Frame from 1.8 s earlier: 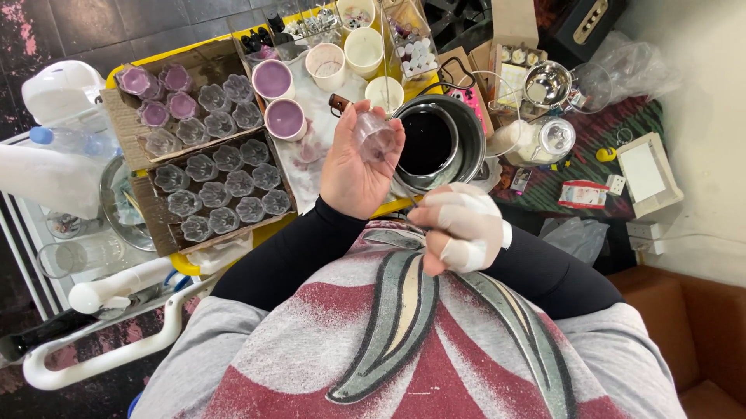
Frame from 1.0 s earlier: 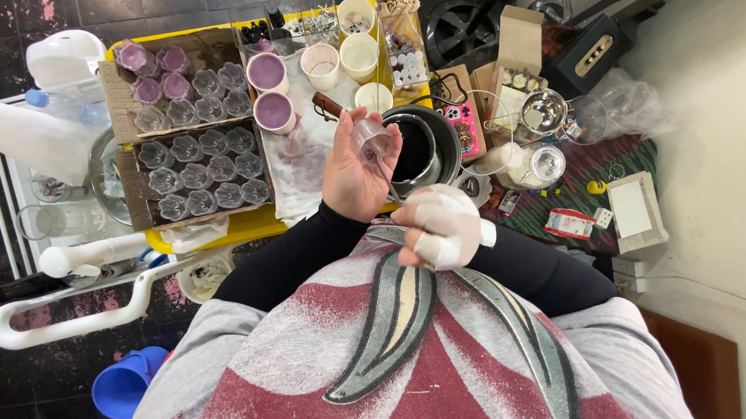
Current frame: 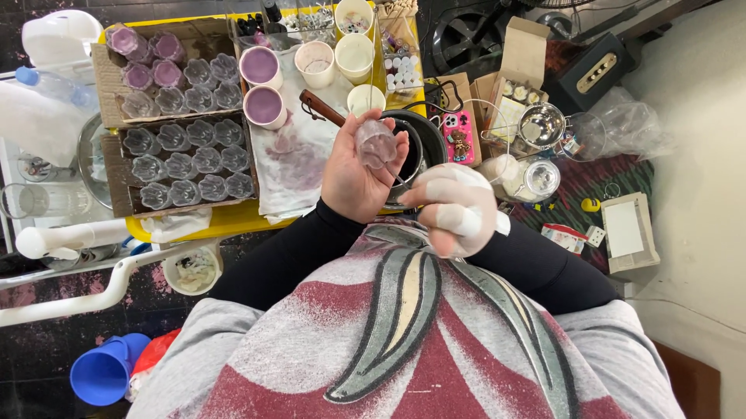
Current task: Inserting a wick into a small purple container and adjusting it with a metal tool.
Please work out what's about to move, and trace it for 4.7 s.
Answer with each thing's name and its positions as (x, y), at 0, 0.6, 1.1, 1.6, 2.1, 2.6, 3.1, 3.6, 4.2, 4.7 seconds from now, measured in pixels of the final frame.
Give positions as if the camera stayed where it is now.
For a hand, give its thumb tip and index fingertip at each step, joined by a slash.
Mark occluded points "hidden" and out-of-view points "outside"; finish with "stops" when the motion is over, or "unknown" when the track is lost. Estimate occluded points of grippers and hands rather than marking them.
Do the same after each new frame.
empty clear flower-shaped cup: (375, 143) (344, 126) (269, 130) (192, 94) (106, 8) (179, 12) (201, 21) stops
flower-shaped cup of purple wax: (124, 41) (124, 41) (124, 41) (124, 41) (124, 41) (124, 41) (127, 38) (131, 35) (199, 97) (259, 116)
long metal spoon: (408, 190) (446, 143) (409, 135) (392, 131) (376, 128) (376, 125) (377, 123) (369, 122) (377, 109) (430, 124)
left hand: (349, 117)/(375, 114) (314, 117)/(341, 96) (232, 138)/(272, 123) (164, 94)/(196, 77) (125, 11)/outside (198, 25)/outside (141, 11)/outside (125, 25)/(83, 9) (195, 85)/(145, 58) (274, 112)/(233, 80)
right hand: (435, 255)/(426, 219) (513, 134)/(482, 144) (418, 122)/(410, 134) (398, 124)/(395, 125) (385, 126)/(385, 124) (388, 127)/(389, 124) (385, 125)/(385, 120) (379, 120)/(379, 117) (386, 106)/(385, 96) (449, 115)/(445, 106)

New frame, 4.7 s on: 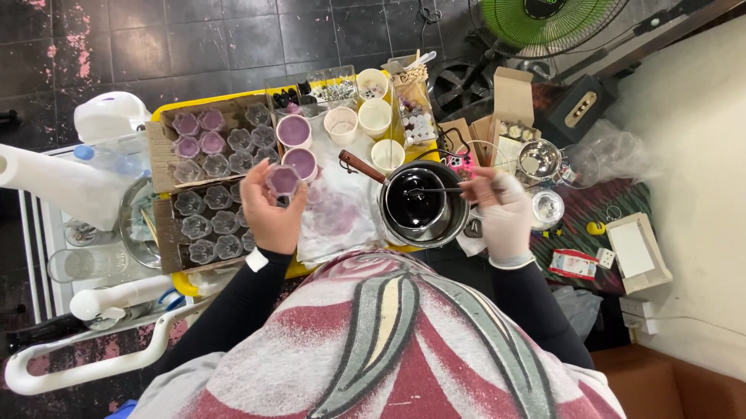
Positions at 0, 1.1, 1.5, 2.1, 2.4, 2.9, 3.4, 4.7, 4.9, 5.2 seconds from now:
flower-shaped cup of purple wax: (282, 180) (326, 186) (349, 180) (340, 185) (339, 195) (339, 192) (331, 183) (366, 189) (362, 192) (359, 193)
long metal spoon: (457, 190) (464, 175) (459, 156) (447, 175) (444, 177) (448, 180) (454, 180) (489, 201) (492, 199) (492, 194)
left hand: (305, 186)/(266, 161) (340, 200)/(300, 159) (349, 189)/(328, 152) (309, 175)/(347, 156) (306, 184)/(347, 159) (297, 174)/(356, 174) (296, 163)/(349, 176) (339, 164)/(380, 166) stops
right hand: (475, 181)/(470, 172) (509, 155)/(492, 147) (541, 140)/(503, 140) (501, 149)/(472, 156) (496, 149)/(470, 160) (500, 154)/(475, 162) (507, 155)/(482, 162) (551, 183)/(525, 186) (540, 177)/(520, 179) (524, 173)/(508, 173)

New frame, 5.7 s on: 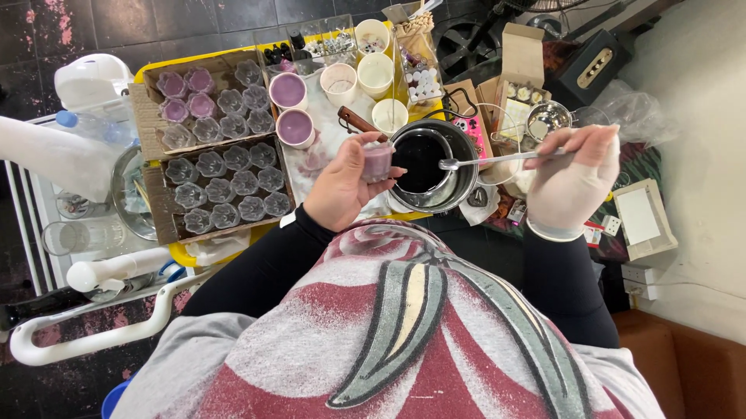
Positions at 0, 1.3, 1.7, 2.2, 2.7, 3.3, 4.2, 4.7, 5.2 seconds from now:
flower-shaped cup of purple wax: (375, 161) (409, 171) (404, 168) (387, 160) (398, 153) (400, 160) (402, 169) (379, 165) (379, 170)
long metal spoon: (513, 157) (485, 155) (499, 153) (505, 168) (481, 169) (474, 167) (485, 152) (466, 166) (430, 203)
left hand: (349, 143)/(379, 139) (387, 147)/(414, 144) (379, 139)/(415, 139) (361, 129)/(405, 146) (375, 132)/(402, 138) (380, 142)/(400, 140) (390, 156)/(404, 146) (342, 129)/(390, 142) (350, 133)/(380, 148)
right hand: (611, 132)/(565, 149) (575, 119)/(538, 142) (589, 122)/(550, 148) (596, 143)/(560, 162) (571, 133)/(535, 156) (567, 131)/(527, 157) (579, 124)/(540, 150) (599, 203)/(533, 187) (446, 225)/(454, 227)

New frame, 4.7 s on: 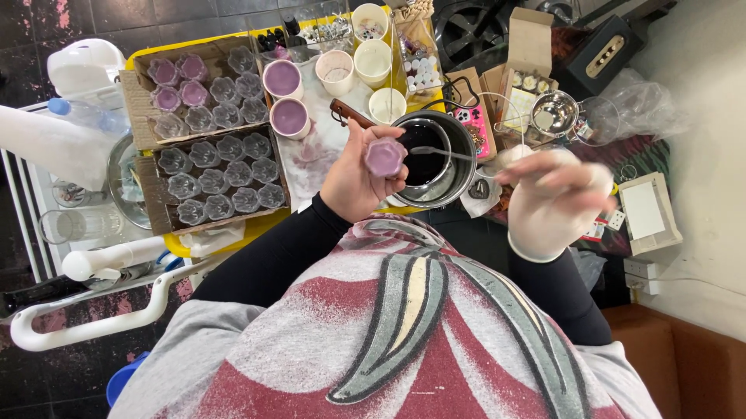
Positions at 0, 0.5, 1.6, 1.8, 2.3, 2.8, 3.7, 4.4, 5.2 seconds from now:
flower-shaped cup of purple wax: (385, 157) (384, 162) (386, 182) (382, 181) (375, 180) (392, 175) (388, 175) (386, 183) (382, 187)
long metal spoon: (476, 159) (438, 197) (419, 192) (421, 190) (426, 180) (411, 199) (424, 193) (411, 191) (418, 186)
left hand: (348, 120)/(396, 134) (356, 125)/(386, 140) (370, 142)/(388, 157) (366, 143)/(381, 158) (362, 140)/(379, 160) (370, 140)/(387, 150) (373, 140)/(391, 155) (369, 147)/(386, 160) (370, 149)/(385, 163)
right hand: (613, 200)/(545, 182) (453, 220)/(462, 222) (424, 209)/(429, 209) (432, 195)/(440, 199) (445, 188)/(453, 186) (412, 218)/(415, 210) (432, 208)/(439, 207) (416, 198)/(423, 195) (433, 191)/(441, 195)

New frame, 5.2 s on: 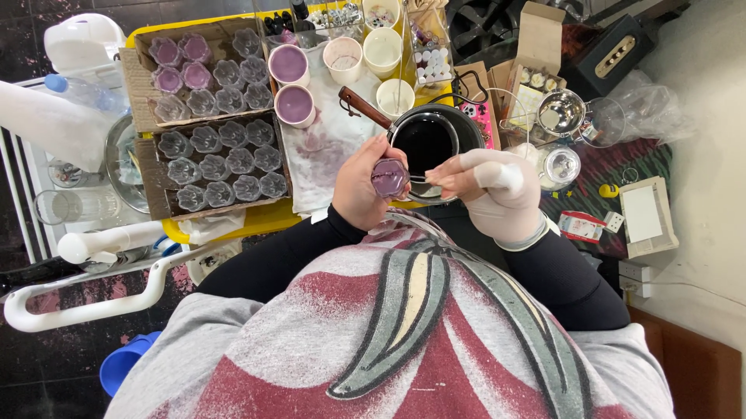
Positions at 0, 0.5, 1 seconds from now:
right hand: (443, 184)/(452, 188) (442, 182)/(454, 187) (444, 199)/(452, 200)

